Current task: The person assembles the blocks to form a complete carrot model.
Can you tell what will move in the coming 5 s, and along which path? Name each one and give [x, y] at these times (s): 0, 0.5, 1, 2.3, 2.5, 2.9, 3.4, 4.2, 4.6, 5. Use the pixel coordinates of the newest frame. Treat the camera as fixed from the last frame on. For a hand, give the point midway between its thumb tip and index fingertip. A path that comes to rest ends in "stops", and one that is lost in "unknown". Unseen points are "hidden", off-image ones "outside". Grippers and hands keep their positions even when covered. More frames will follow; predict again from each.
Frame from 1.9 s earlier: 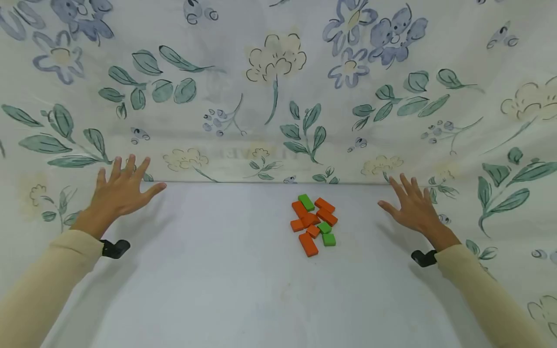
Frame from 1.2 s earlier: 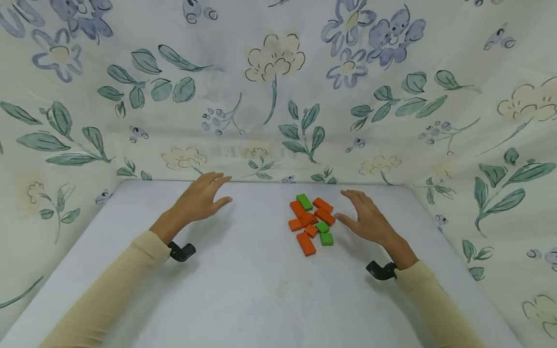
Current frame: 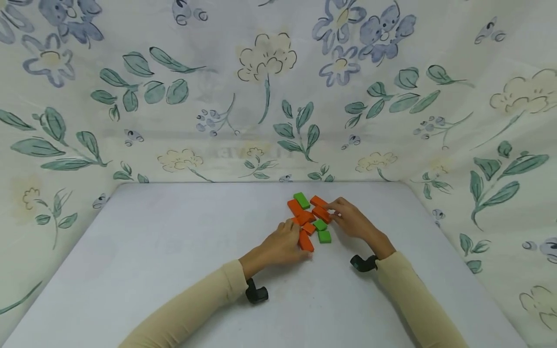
orange rectangular block: [305, 242] [302, 242] [271, 230] [232, 236] stops
orange rectangular block: [323, 215] [322, 215] [325, 216] [303, 218] [278, 226] [247, 238] stops
left hand: [300, 242] [297, 243] [267, 232] [226, 237] stops
right hand: [322, 213] [315, 215] [319, 218] [298, 222] [272, 228] [240, 239] stops

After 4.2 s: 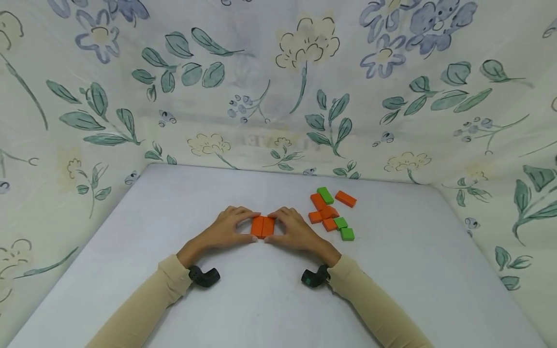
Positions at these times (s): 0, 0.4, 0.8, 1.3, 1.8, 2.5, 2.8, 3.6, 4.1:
orange rectangular block: [318, 201] [318, 201] [318, 201] [318, 201] [317, 200] [317, 197] [321, 185] [303, 212] [284, 225]
right hand: [260, 229] [261, 228] [262, 225] [303, 196] [311, 204] [309, 201] [311, 186] [296, 214] [276, 227]

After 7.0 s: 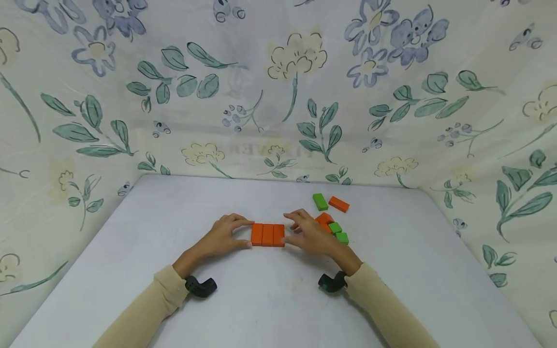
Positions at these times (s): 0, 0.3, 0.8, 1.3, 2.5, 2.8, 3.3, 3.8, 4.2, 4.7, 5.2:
small orange square block: [326, 229] [326, 229] [324, 230] [324, 229] [307, 228] [290, 234] [271, 245] [266, 250] stops
right hand: [278, 228] [307, 221] [321, 233] [319, 234] [304, 230] [287, 236] [267, 247] [262, 252] stops

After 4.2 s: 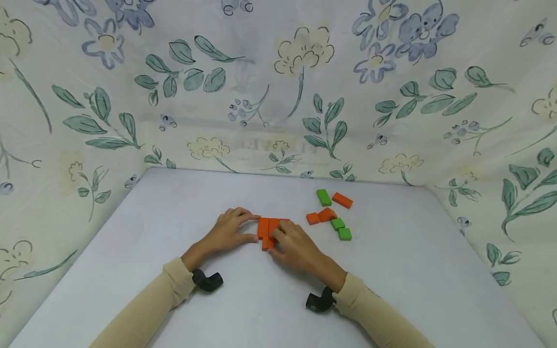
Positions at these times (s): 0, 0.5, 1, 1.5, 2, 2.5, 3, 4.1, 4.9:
small orange square block: [312, 218] [312, 218] [312, 218] [312, 218] [312, 218] [311, 219] [311, 220] [304, 218] [286, 237]
right hand: [265, 246] [265, 246] [265, 246] [300, 218] [307, 222] [307, 222] [307, 222] [301, 221] [284, 241]

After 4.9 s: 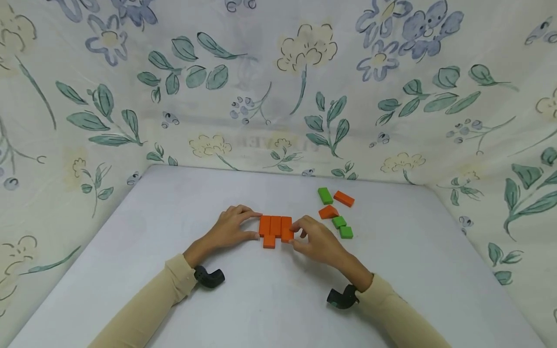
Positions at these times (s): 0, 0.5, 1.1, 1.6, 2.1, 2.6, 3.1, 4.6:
orange rectangular block: [344, 198] [344, 198] [344, 198] [344, 198] [344, 198] [343, 198] [343, 199] [295, 226]
right hand: [286, 238] [280, 242] [278, 243] [278, 242] [285, 232] [340, 195] [340, 200] [293, 230]

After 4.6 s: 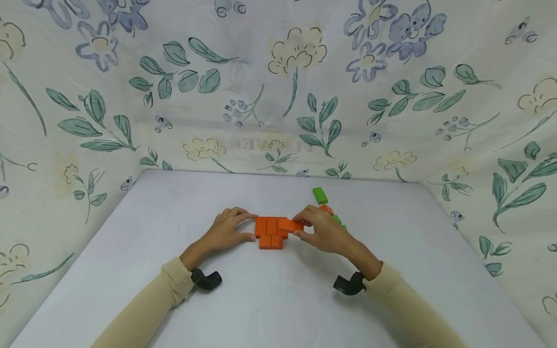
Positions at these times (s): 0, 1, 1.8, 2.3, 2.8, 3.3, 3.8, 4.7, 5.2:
orange rectangular block: [291, 226] [271, 250] stops
orange triangular block: [326, 209] [326, 209] [326, 209] [326, 209] [326, 209] [326, 209] [326, 209] [323, 203] [312, 216]
right hand: [289, 230] [268, 252] [269, 256] [270, 256] [270, 256] [269, 255] [282, 234] [317, 208] [310, 216]

